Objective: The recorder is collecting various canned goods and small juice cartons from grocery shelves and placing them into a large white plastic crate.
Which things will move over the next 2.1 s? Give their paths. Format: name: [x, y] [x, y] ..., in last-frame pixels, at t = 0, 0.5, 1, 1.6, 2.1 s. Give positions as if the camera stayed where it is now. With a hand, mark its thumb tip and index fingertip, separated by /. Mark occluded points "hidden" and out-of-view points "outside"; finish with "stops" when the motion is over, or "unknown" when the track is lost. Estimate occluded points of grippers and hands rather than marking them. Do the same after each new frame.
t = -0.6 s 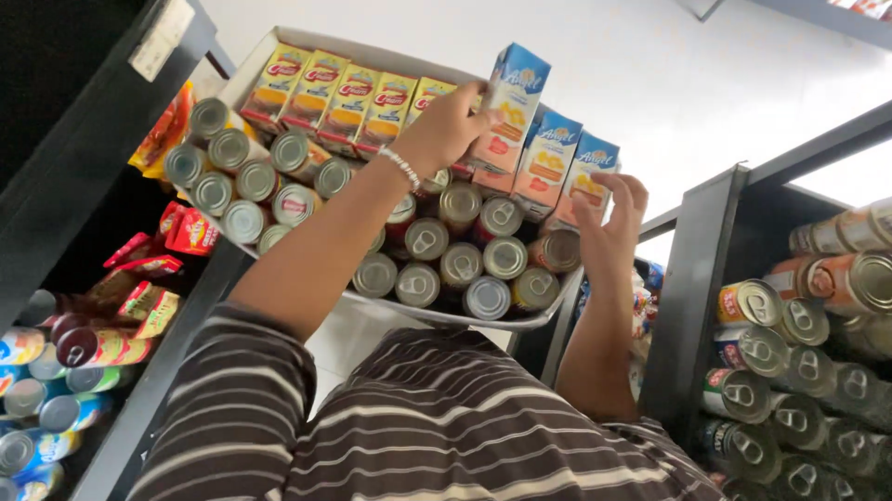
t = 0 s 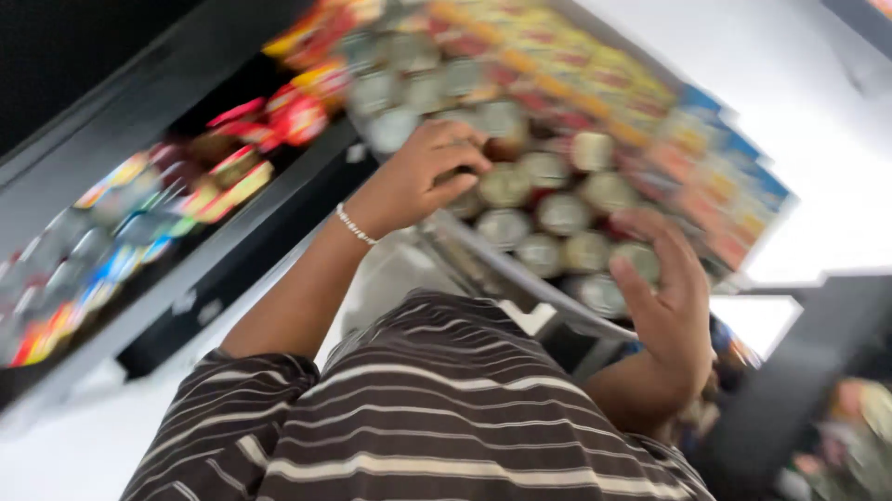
red can with dark red pull-tab lid: [184, 181] [184, 181] [184, 181] [194, 187] [189, 199]
left hand: [472, 191]/[483, 173] [234, 379]/[229, 369] [212, 374]/[199, 354] [222, 189]/[169, 178] [226, 212]/[176, 201]
right hand: [616, 260]/[629, 218] [178, 388]/[164, 354] [197, 373]/[210, 340] [305, 296]/[317, 279] [271, 221]/[278, 212]

